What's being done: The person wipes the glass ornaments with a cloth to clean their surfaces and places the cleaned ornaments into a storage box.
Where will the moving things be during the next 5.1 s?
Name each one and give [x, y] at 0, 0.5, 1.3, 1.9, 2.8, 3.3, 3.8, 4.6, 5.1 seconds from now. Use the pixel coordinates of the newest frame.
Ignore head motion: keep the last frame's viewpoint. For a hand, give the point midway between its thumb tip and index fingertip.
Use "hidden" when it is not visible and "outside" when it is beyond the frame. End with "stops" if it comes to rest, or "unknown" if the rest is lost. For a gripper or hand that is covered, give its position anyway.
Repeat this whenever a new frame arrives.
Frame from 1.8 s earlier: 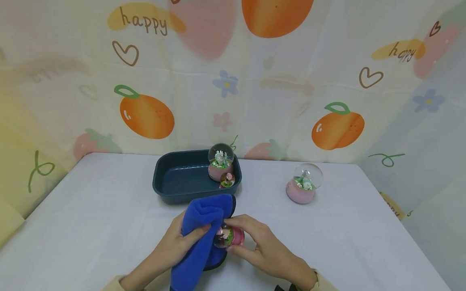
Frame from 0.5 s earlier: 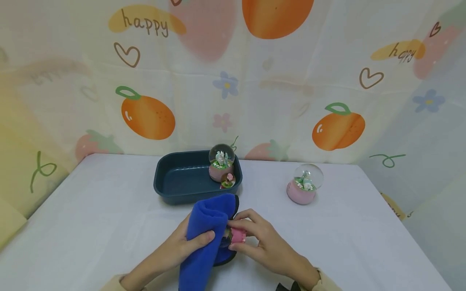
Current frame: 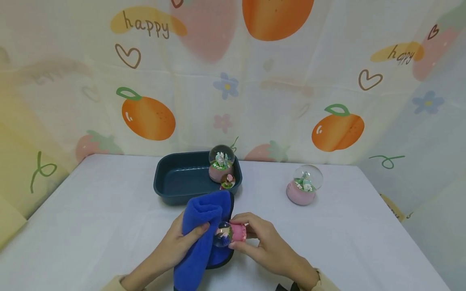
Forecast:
small glass globe with bright pink base: [230, 234] [233, 235] [230, 239] [227, 236] [227, 236] [226, 236] [228, 238] [227, 240] [228, 244]
left hand: [206, 213] [213, 221] [213, 222] [208, 216] [206, 214] [208, 218] [206, 214] [206, 216] [214, 227]
right hand: [226, 232] [226, 233] [222, 239] [225, 235] [228, 238] [225, 234] [228, 239] [228, 243] [226, 246]

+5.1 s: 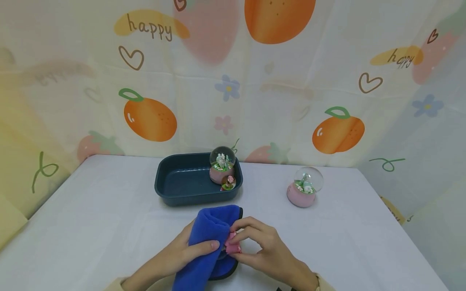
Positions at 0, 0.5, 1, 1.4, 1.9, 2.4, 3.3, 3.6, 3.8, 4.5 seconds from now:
left hand: [214, 228] [214, 225] [212, 224] [213, 224] [210, 220] [212, 223] [210, 223] [209, 222] [208, 219] [214, 225]
right hand: [227, 247] [226, 242] [226, 246] [227, 236] [226, 245] [225, 239] [225, 242] [226, 244] [226, 247] [230, 237]

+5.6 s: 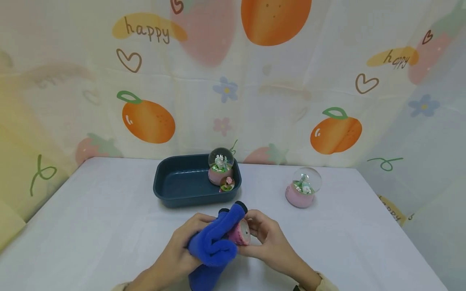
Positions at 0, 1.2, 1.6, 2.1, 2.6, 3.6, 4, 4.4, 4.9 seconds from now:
blue cloth: [214, 243] [210, 244] [213, 243] [207, 243] [206, 239] [210, 246] [213, 246] [207, 248] [208, 245]
small glass globe with bright pink base: [238, 233] [236, 246] [238, 240] [237, 242] [236, 239] [237, 246] [238, 242] [234, 248] [236, 247]
left hand: [214, 238] [213, 231] [216, 232] [210, 227] [207, 231] [215, 233] [213, 238] [212, 234] [212, 234]
right hand: [232, 231] [225, 247] [226, 240] [228, 241] [227, 239] [226, 249] [225, 241] [226, 250] [224, 248]

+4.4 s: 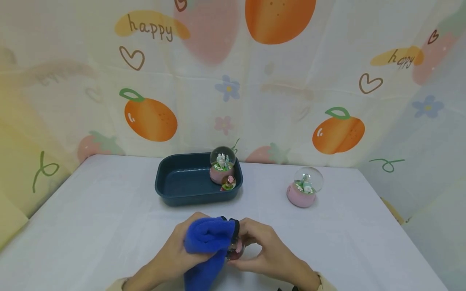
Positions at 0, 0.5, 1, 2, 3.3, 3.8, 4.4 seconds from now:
blue cloth: [208, 247] [209, 244] [208, 245] [205, 242] [206, 243] [201, 239] [203, 245]
small glass globe with bright pink base: [235, 247] [237, 246] [235, 246] [232, 247] [232, 242] [231, 239] [244, 214]
left hand: [213, 233] [214, 233] [212, 229] [209, 225] [210, 225] [203, 215] [211, 224]
right hand: [227, 249] [226, 247] [226, 247] [225, 248] [226, 242] [231, 242] [243, 215]

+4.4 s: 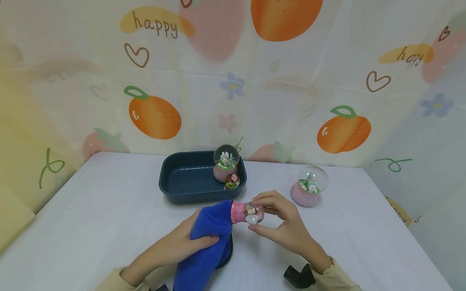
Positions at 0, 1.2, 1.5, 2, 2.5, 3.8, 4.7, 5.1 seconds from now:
blue cloth: [207, 243] [216, 257] [222, 262] stops
small glass globe with bright pink base: [248, 213] [222, 177] [218, 179] [218, 182] stops
left hand: [215, 223] [224, 249] [226, 258] stops
right hand: [247, 214] [217, 177] [213, 177] [211, 179] [211, 179] [256, 196] [291, 184] [303, 180]

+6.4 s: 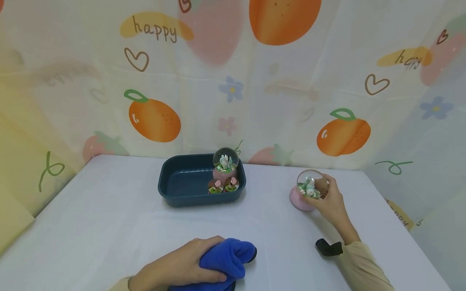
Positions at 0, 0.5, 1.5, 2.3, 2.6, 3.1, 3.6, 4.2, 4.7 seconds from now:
blue cloth: [221, 264] [218, 257] [210, 241] [205, 236] [212, 241] [214, 244] [209, 244] [217, 243] [209, 243]
large glass globe with pale pink base: [308, 190] [297, 193] [268, 214] [245, 240] [241, 245] [238, 247] [238, 248] [238, 244] [237, 243]
left hand: [225, 261] [224, 250] [215, 223] [208, 216] [215, 224] [221, 233] [217, 226] [223, 231] [216, 228]
right hand: [308, 185] [295, 188] [263, 210] [237, 234] [231, 241] [227, 245] stops

